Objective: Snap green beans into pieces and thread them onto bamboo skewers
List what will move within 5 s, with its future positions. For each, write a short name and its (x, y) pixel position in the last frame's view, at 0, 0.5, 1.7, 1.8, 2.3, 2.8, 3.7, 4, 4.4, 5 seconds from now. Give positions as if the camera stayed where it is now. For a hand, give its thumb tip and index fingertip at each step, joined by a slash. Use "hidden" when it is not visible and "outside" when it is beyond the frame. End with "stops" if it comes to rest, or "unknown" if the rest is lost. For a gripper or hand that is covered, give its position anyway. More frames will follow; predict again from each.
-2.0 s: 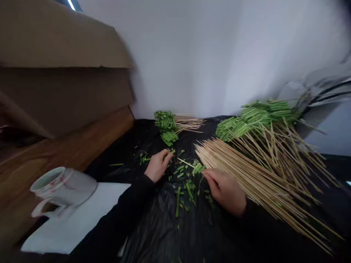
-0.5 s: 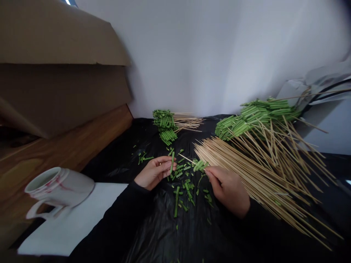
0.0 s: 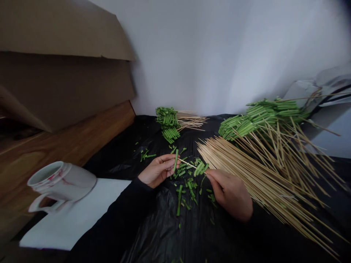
bamboo skewer with green bean pieces: (199, 169) (199, 170) (196, 171) (196, 171) (194, 171) (199, 164) (203, 163) (203, 164) (199, 166) (197, 169)
green bean piece: (176, 161) (176, 161) (183, 165) (184, 165) (192, 170) hidden hidden hidden hidden hidden
green bean piece: hidden hidden hidden hidden hidden hidden (172, 165) (170, 168) (172, 157) (175, 160)
left hand: (177, 162)/(178, 157) (177, 161)/(177, 157) (182, 167)/(183, 160) (183, 168)/(183, 164) (187, 168)/(186, 167) (180, 160)/(183, 159) (173, 168)/(169, 170) (170, 171)/(170, 172) (174, 158)/(172, 156) (176, 160)/(177, 158)

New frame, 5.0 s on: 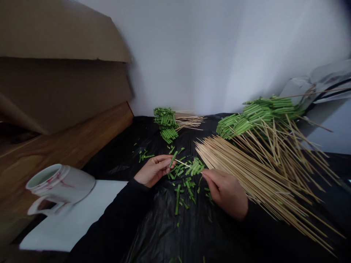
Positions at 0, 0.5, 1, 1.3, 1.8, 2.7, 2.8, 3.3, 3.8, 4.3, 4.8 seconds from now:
bamboo skewer with green bean pieces: (194, 168) (194, 169) (194, 170) (193, 170) (193, 171) (191, 172) (191, 172) (190, 172) (200, 162) (198, 163) (194, 169)
green bean piece: (172, 160) (173, 160) (174, 160) (175, 161) (177, 162) (186, 170) (186, 170) (186, 171) hidden hidden hidden
green bean piece: hidden hidden hidden hidden hidden hidden hidden hidden (171, 165) (172, 165) (172, 157)
left hand: (173, 160)/(174, 158) (174, 161)/(175, 158) (175, 162)/(175, 159) (176, 163)/(176, 160) (176, 162)/(175, 160) (186, 170)/(184, 169) (186, 170)/(184, 169) (188, 172)/(187, 170) (171, 160)/(171, 158) (172, 166)/(172, 166) (173, 160)/(173, 158)
right hand: (207, 176)/(199, 176) (207, 176)/(199, 177) (206, 177)/(199, 178) (206, 178)/(199, 179) (205, 178)/(198, 179) (202, 178)/(196, 183) (202, 178)/(196, 182) (201, 178)/(195, 183) (210, 169)/(204, 172) (209, 171)/(203, 172) (205, 176)/(199, 177)

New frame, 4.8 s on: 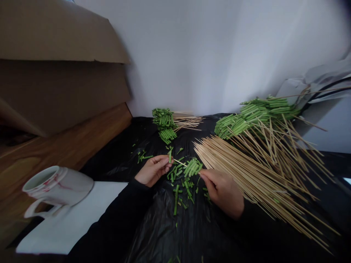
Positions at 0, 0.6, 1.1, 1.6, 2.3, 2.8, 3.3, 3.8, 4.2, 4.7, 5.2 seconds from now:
green bean piece: (170, 157) (172, 159) (173, 160) (174, 161) (176, 163) (183, 171) hidden hidden hidden hidden hidden
green bean piece: hidden hidden hidden hidden hidden hidden (172, 163) (172, 164) (172, 164) (169, 154) (172, 160)
left hand: (171, 160)/(172, 159) (172, 161)/(173, 159) (174, 162)/(173, 159) (175, 163)/(174, 160) (176, 165)/(174, 163) (184, 172)/(183, 171) (169, 160)/(170, 158) (170, 167)/(171, 166) (170, 165)/(171, 166) (172, 159)/(172, 158) (173, 161)/(175, 160)
right hand: (204, 176)/(198, 177) (203, 176)/(197, 178) (204, 176)/(198, 179) (203, 177)/(197, 181) (202, 178)/(197, 182) (200, 179)/(194, 183) (207, 172)/(202, 173) (206, 172)/(200, 174) (205, 172)/(200, 173) (204, 175)/(198, 177) (203, 176)/(198, 179)

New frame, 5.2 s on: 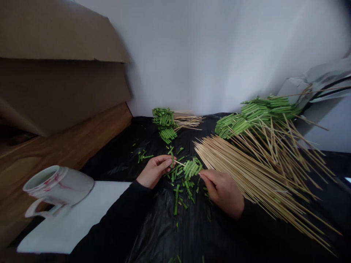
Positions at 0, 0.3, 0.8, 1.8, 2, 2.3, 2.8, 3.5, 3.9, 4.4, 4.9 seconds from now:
bamboo skewer with green bean pieces: (191, 169) (192, 169) (192, 170) (191, 171) (191, 171) (189, 172) (197, 162) (194, 164) (194, 166) (192, 169) (192, 169)
green bean piece: (172, 159) (172, 159) (174, 161) (175, 161) (175, 161) (182, 168) hidden hidden hidden hidden hidden
green bean piece: hidden hidden hidden hidden hidden hidden hidden (173, 165) (170, 157) (173, 158) (174, 158)
left hand: (174, 161)/(175, 159) (174, 162)/(175, 159) (175, 163)/(175, 161) (176, 164)/(174, 162) (176, 164)/(174, 163) (183, 170)/(182, 170) (172, 159)/(173, 158) (171, 166)/(172, 165) (170, 159)/(171, 158) (174, 161)/(175, 159) (175, 162)/(175, 160)

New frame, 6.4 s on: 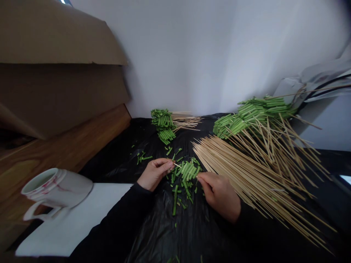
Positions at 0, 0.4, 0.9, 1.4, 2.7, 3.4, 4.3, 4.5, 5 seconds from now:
bamboo skewer with green bean pieces: (189, 172) (189, 172) (189, 172) (188, 170) (189, 167) (188, 169) (199, 156) (198, 157) (196, 160)
green bean piece: (173, 160) (174, 161) (174, 161) (173, 159) (175, 157) (180, 166) hidden hidden hidden
left hand: (175, 164)/(174, 163) (175, 165)/(174, 164) (176, 165)/(174, 164) (174, 162)/(173, 161) (174, 160)/(174, 158) (175, 160)/(176, 159) (170, 157)/(172, 155) (174, 164)/(172, 163) (175, 175)/(174, 175)
right hand: (200, 179)/(196, 184) (201, 179)/(197, 185) (200, 179)/(196, 185) (199, 177)/(195, 183) (200, 175)/(197, 182) (199, 177)/(194, 183) (208, 165)/(204, 169) stops

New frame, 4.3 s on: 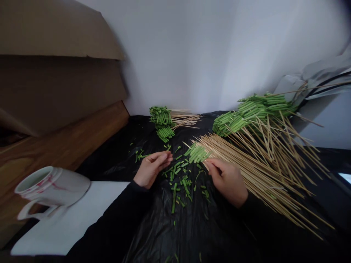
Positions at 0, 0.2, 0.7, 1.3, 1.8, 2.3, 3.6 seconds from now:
bamboo skewer with green bean pieces: (198, 153) (197, 155) (195, 158) (192, 162) (189, 166) (188, 167) (186, 168)
green bean piece: hidden hidden (176, 172) (169, 155) (170, 156) stops
left hand: (169, 155)/(171, 153) (173, 162)/(171, 161) (174, 173)/(173, 173) (171, 158)/(170, 156) (171, 159)/(169, 156) (172, 160)/(171, 157) (173, 160)/(171, 159)
right hand: (208, 163)/(204, 167) (209, 164)/(204, 167) (207, 166)/(202, 168) (203, 169)/(199, 173) (200, 174)/(196, 178) (200, 174)/(196, 180) (198, 176)/(194, 181)

